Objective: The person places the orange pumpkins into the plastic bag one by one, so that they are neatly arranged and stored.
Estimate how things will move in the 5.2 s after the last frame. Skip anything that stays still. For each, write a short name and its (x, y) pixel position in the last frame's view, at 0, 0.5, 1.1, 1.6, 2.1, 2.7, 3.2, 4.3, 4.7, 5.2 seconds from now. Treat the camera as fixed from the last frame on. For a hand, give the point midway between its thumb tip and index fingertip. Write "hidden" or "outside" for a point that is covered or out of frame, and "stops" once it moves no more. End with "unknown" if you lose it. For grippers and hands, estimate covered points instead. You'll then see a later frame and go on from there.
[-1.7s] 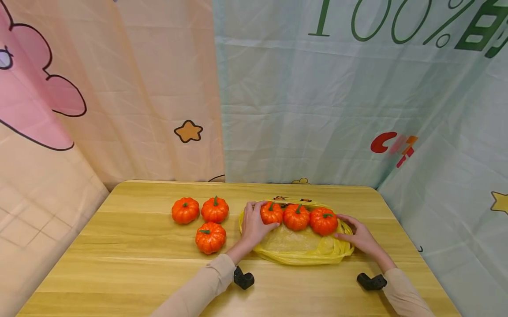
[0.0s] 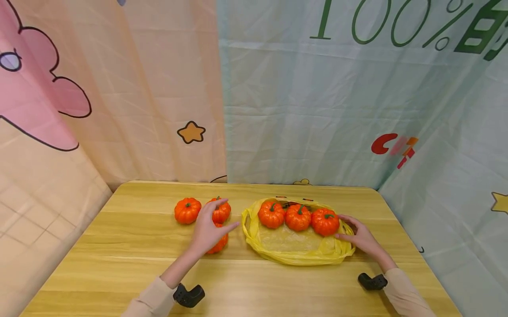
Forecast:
small orange pumpkin: (219, 241) (219, 241) (219, 241) (214, 239) (216, 239) (231, 233) (257, 228) (306, 228) (315, 235) (321, 241)
left hand: (231, 213) (208, 231) (207, 241) (208, 240) (210, 240) (226, 234) (253, 228) (304, 229) (314, 236) (320, 242)

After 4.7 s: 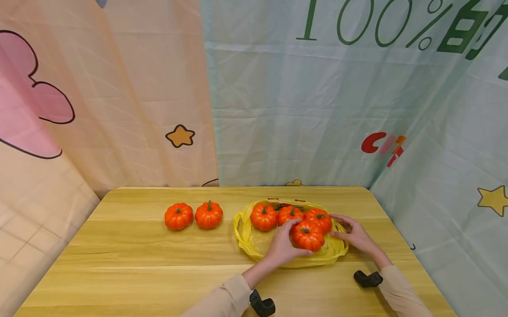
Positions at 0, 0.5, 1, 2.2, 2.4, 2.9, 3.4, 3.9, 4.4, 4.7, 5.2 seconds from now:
small orange pumpkin: (308, 236) (314, 242) (316, 245) (320, 247) stops
left hand: (307, 237) (313, 243) (315, 246) (316, 248) (315, 246) (303, 236) (281, 225) (258, 220) (234, 215) (218, 212) (185, 207)

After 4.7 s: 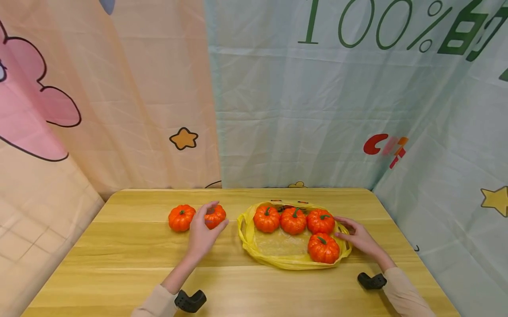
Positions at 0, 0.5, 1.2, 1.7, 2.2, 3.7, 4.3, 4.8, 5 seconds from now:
small orange pumpkin: (182, 218) (182, 218) (182, 218) (183, 218) (182, 217) (195, 210) (221, 208) (244, 210) (259, 215)
left hand: (221, 213) (189, 208) (174, 220) (174, 219) (175, 219) (188, 212) (214, 210) (238, 212) (254, 217)

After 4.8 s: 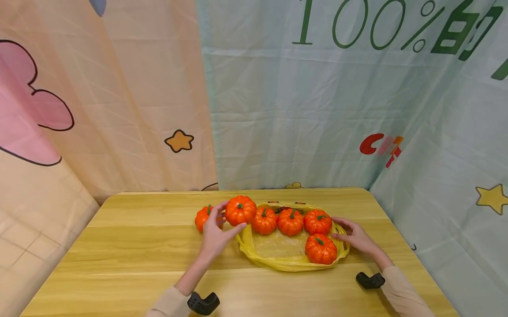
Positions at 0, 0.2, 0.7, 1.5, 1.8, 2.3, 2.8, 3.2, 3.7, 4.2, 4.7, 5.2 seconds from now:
small orange pumpkin: (240, 211) (256, 217) (281, 232) (291, 245) stops
left hand: (235, 214) (251, 219) (278, 235) (288, 248) (287, 249) (286, 250) (286, 249) (283, 244) (257, 225) (216, 212) (205, 216) (206, 218)

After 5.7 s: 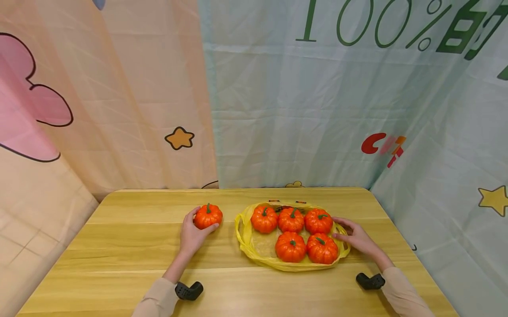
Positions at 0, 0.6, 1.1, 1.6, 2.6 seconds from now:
small orange pumpkin: (208, 217) (214, 215) (231, 215) (252, 225) (261, 242)
left hand: (205, 217) (211, 215) (227, 215) (250, 226) (261, 243)

